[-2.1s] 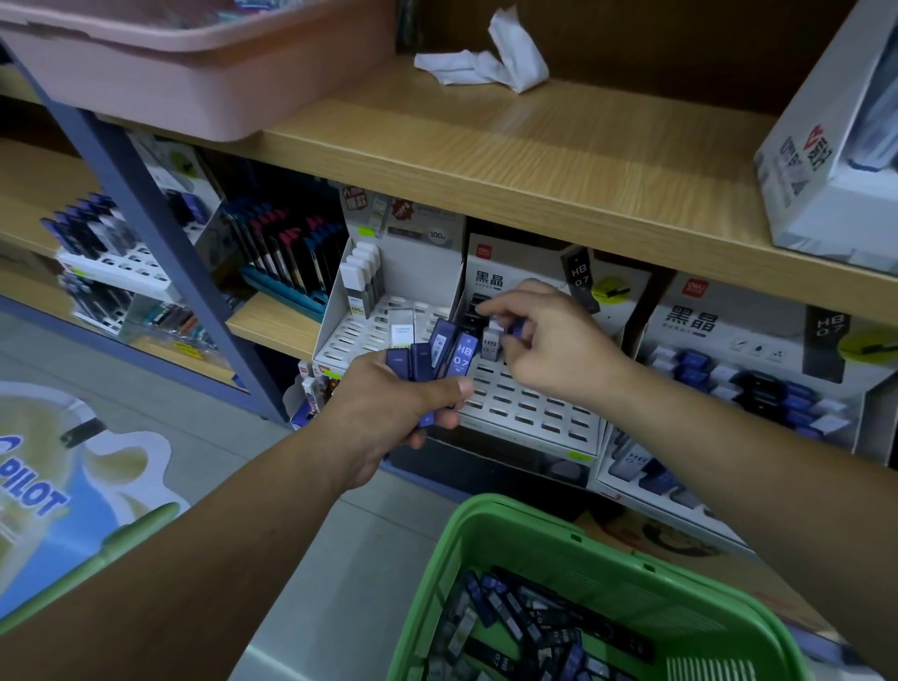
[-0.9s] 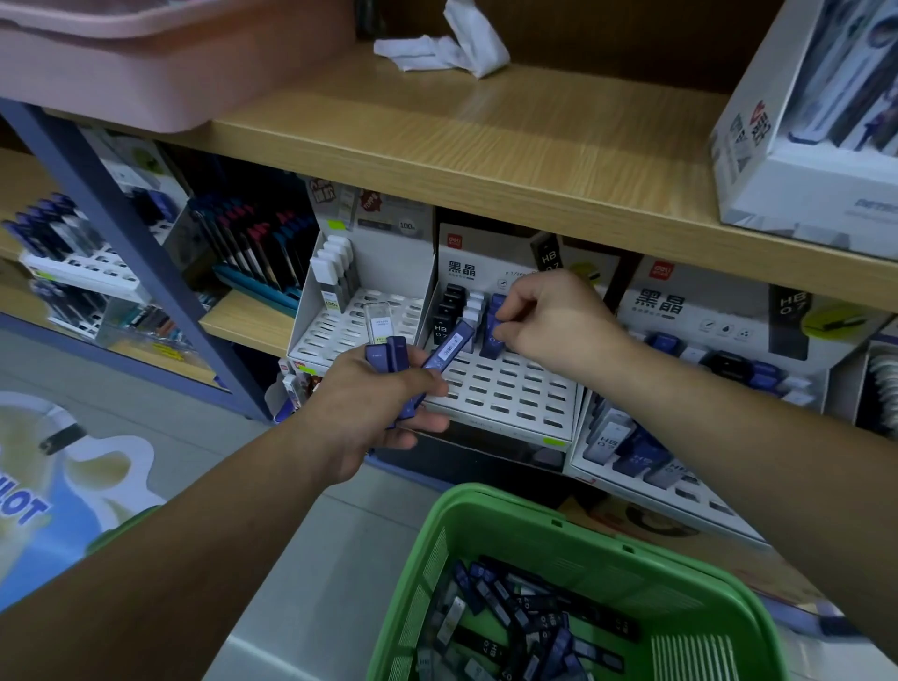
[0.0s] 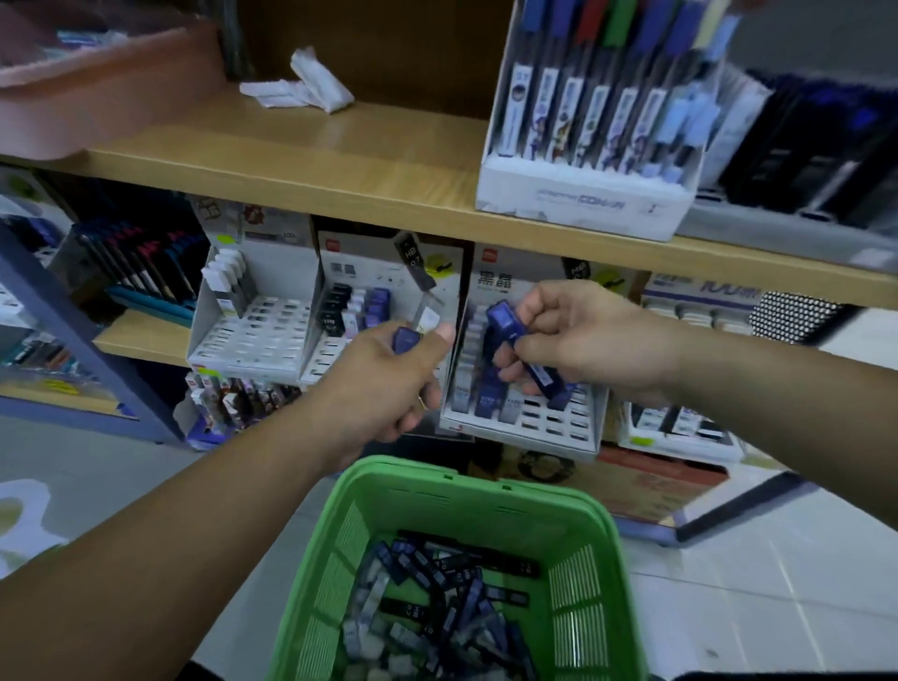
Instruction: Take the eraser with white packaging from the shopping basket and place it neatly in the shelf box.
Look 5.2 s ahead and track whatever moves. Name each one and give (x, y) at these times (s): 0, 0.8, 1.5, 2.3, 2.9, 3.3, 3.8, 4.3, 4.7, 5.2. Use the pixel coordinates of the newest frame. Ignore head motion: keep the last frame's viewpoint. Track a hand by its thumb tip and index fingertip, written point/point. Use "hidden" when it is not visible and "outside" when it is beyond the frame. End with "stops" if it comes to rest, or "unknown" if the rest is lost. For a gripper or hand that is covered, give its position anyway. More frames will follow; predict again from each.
navy lead refill case with barcode: (528, 351) (581, 338) (594, 386) (574, 404) stops
white-capped refill case: (428, 317) (520, 329) (517, 359) (537, 380) (422, 360) (314, 378) (212, 287) (221, 286) (221, 299) (218, 296)
blue lead refill case: hidden hidden hidden hidden hidden (251, 341) (219, 350) (194, 352) (200, 344) (270, 359)
blue lead refill case: (406, 341) (501, 365) (496, 387) (504, 399) (356, 360) (242, 349) (210, 359) (189, 363) (184, 358) (251, 338)
left hand: (448, 326)/(436, 360) (570, 377)/(554, 374) (541, 382)/(534, 402) (558, 432)/(543, 424) (386, 361)/(372, 385) (284, 342)/(278, 359) (219, 357)/(223, 363) (198, 352)/(203, 352) (201, 346)/(197, 350) (253, 331)/(274, 345)
right hand: (517, 356)/(510, 337) (609, 337)/(601, 307) (602, 375)/(612, 358) (558, 359)/(546, 333) (451, 347)/(453, 342) (297, 364)/(302, 358) (228, 283)/(226, 274) (231, 285)/(238, 282) (230, 296)/(242, 297) (289, 362)/(276, 345)

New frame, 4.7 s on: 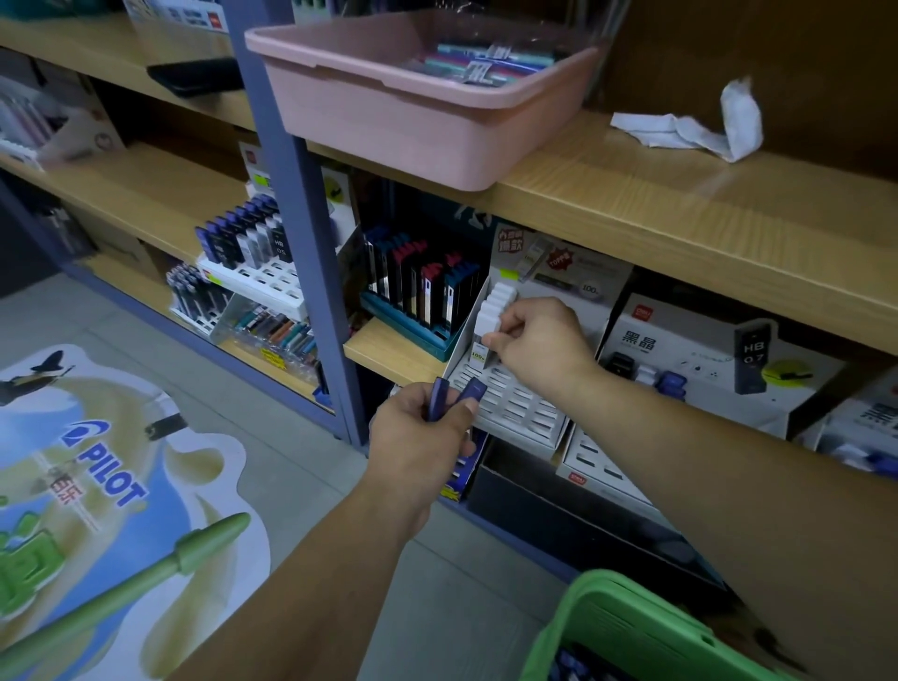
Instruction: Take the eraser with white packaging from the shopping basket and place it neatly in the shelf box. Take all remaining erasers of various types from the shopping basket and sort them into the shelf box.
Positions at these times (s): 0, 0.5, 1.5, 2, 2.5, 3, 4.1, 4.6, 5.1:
blue lead refill case: (470, 395) (572, 449) (691, 417) (678, 420) (694, 415) hidden hidden hidden hidden
blue lead refill case: (438, 399) (531, 406) (611, 466) (618, 438) (651, 427) (662, 433) (640, 432) stops
left hand: (470, 397)/(462, 399) (561, 410)/(570, 428) (629, 443)/(618, 424) (611, 425)/(605, 414) (639, 448)/(625, 437) (628, 475)/(619, 456) outside outside outside
right hand: (490, 338)/(503, 342) (595, 461)/(577, 431) (693, 419)/(703, 404) (677, 428)/(691, 428) (703, 435)/(704, 414) (687, 430)/(679, 420) outside outside outside

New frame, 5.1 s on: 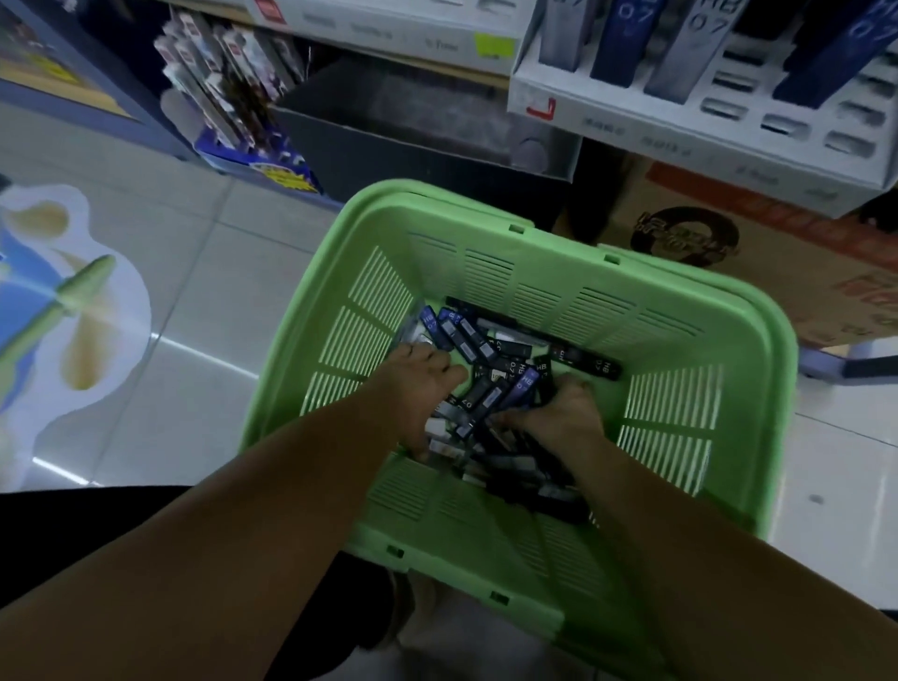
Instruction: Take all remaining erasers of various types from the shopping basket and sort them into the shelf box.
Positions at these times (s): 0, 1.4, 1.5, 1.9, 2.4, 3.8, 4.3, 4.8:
bunch of clear and black refill cases: (446, 425) (421, 415) (427, 409) (419, 397) (409, 401) (362, 285) outside outside
bunch of blue and grey refill cases: (516, 396) (515, 404) (517, 393) (548, 383) (575, 362) hidden outside outside
white-capped refill case: hidden hidden hidden hidden (453, 368) hidden hidden outside
pale grey HB refill case: hidden hidden hidden hidden hidden outside (656, 238) outside
left hand: (425, 455)/(455, 376) (462, 433)/(436, 386) (472, 424)/(437, 385) (489, 391)/(438, 340) (498, 391)/(467, 367) unknown
right hand: (488, 423)/(543, 389) (492, 408)/(513, 409) (498, 397)/(512, 392) (522, 377)/(531, 363) (522, 338)/(522, 315) unknown

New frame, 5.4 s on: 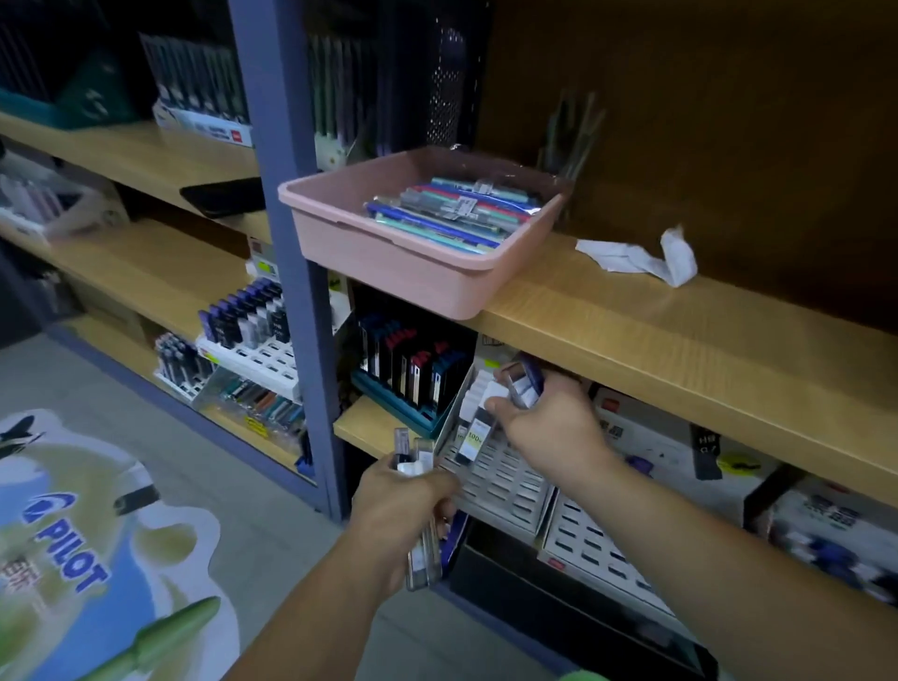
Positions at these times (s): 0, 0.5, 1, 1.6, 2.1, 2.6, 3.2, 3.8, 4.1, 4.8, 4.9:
bunch of clear and black refill cases: (418, 506) (419, 506) (422, 503) (443, 521) (403, 486) (419, 481) (402, 495) (425, 497) (438, 496) (396, 467) (391, 470)
bunch of blue and grey refill cases: (523, 382) (500, 401) (478, 406) (513, 445) (565, 487) (515, 437) (500, 410) (498, 418) (515, 454) (535, 473) (535, 473)
white-capped refill case: (480, 425) (467, 435) (462, 438) (469, 420) (469, 420) (469, 420) hidden hidden hidden hidden hidden
white-capped refill case: hidden hidden hidden (461, 490) (474, 470) (482, 512) (468, 436) (461, 435) (464, 428) stops
white-capped refill case: hidden hidden hidden hidden hidden hidden hidden hidden (461, 473) (471, 461) (472, 458)
pale grey HB refill case: hidden hidden hidden (540, 511) (605, 558) hidden hidden hidden hidden (531, 520) (535, 523)
left hand: (455, 491)/(444, 479) (449, 477)/(444, 474) (472, 469)/(453, 467) (502, 520)/(495, 503) (450, 452)/(441, 460) (468, 461)/(462, 464) (446, 475)/(434, 474) (465, 466)/(457, 480) (498, 502)/(475, 510) (444, 464)/(433, 503) (435, 459)/(428, 502)
right hand: (489, 396)/(495, 384) (479, 416)/(485, 409) (465, 415)/(464, 392) (459, 447)/(461, 440) (518, 498)/(522, 491) (478, 476)/(467, 446) (479, 423)/(487, 417) (455, 431)/(459, 414) (455, 461)/(463, 442) (480, 439)/(489, 436) (480, 447)/(489, 435)

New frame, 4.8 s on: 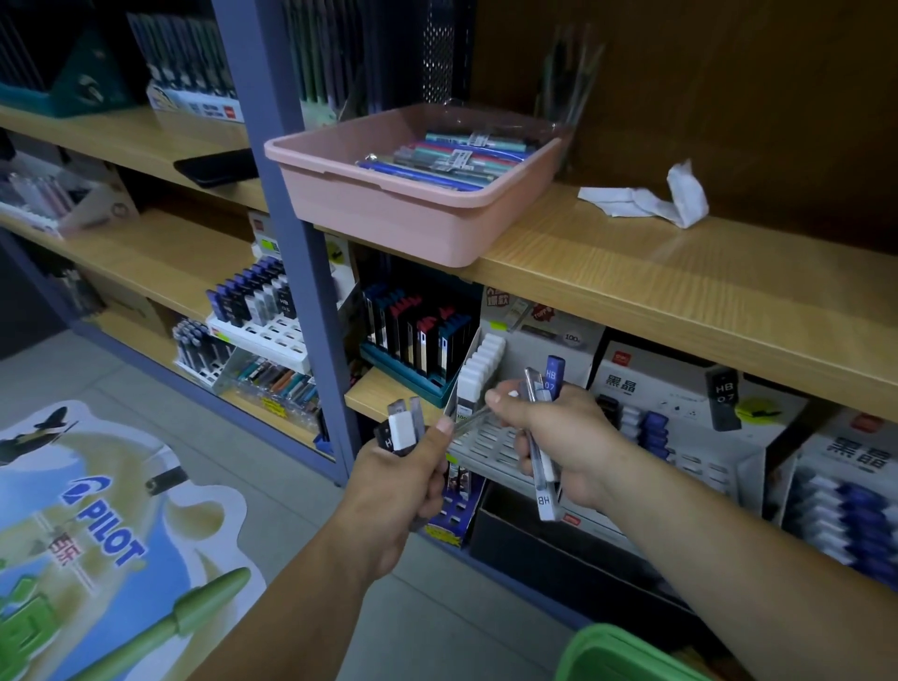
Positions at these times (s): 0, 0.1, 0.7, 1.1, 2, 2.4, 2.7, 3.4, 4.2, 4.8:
bunch of clear and black refill cases: (403, 428) (397, 430) (395, 471) (412, 474) (450, 465) (462, 476) (446, 492) (406, 451) (416, 465) (497, 489)
bunch of blue and grey refill cases: (544, 428) (544, 428) (516, 367) (488, 384) (533, 433) (521, 431) (582, 423) (537, 379) (476, 409) (579, 479)
white-capped refill case: (477, 417) (477, 413) (466, 401) (459, 417) (468, 403) (468, 403) (468, 403) (468, 403) hidden hidden
white-capped refill case: hidden hidden hidden hidden (458, 454) (476, 472) (490, 449) (479, 414) (458, 431) (462, 416)
pale grey HB refill case: (542, 475) (546, 477) hidden hidden (564, 509) (584, 497) (599, 488) hidden hidden (553, 521)
left hand: (451, 422)/(442, 462) (441, 418)/(437, 461) (432, 441)/(427, 469) (440, 460)/(436, 457) (506, 477)/(490, 475) (530, 502)/(501, 501) (490, 531)/(465, 503) (436, 449)/(437, 462) (446, 467)/(444, 463) (561, 495)/(538, 503)
right hand: (486, 397)/(496, 395) (486, 405)/(495, 394) (486, 377)/(491, 371) (466, 397)/(475, 381) (477, 436)/(486, 430) (476, 477)/(484, 450) (516, 425)/(528, 414) (494, 393)/(507, 381) (458, 421)/(452, 396) (537, 413)/(537, 429)

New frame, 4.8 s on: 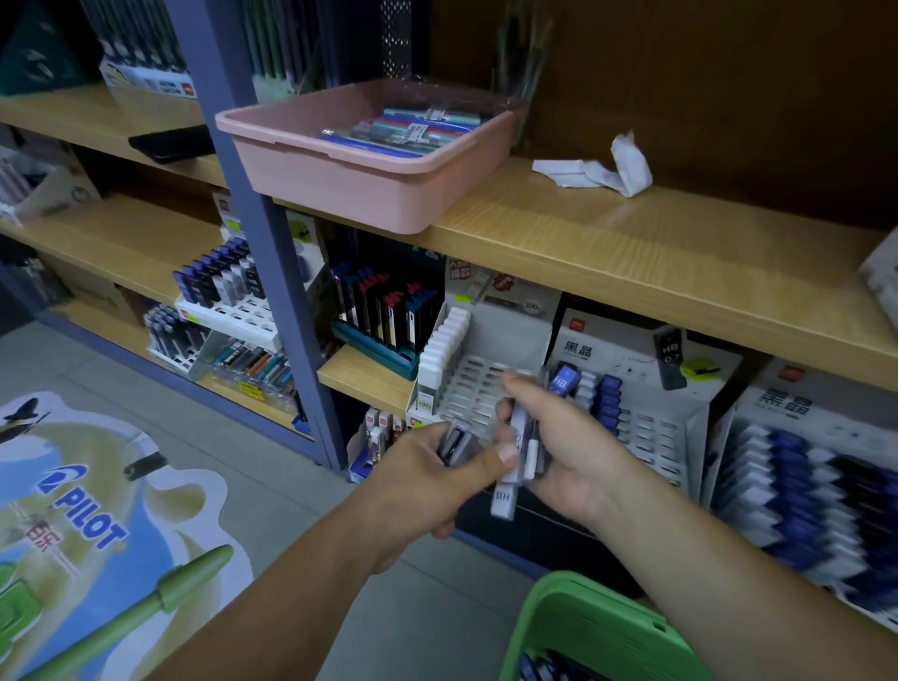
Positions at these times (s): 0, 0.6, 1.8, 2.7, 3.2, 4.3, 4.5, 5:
bunch of clear and black refill cases: (457, 447) (447, 484) (478, 483) (707, 546) (838, 578) outside outside outside
bunch of blue and grey refill cases: (533, 435) (574, 429) (592, 503) outside outside outside outside outside
pale grey HB refill case: (509, 475) (548, 457) (533, 471) (824, 622) outside outside outside outside
left hand: (514, 448)/(497, 459) (481, 525)/(457, 486) (526, 517)/(508, 513) (779, 593)/(762, 575) outside/(892, 614) outside outside outside
right hand: (495, 376)/(495, 391) (540, 389)/(536, 390) (581, 442)/(556, 446) outside/(889, 658) outside outside outside outside

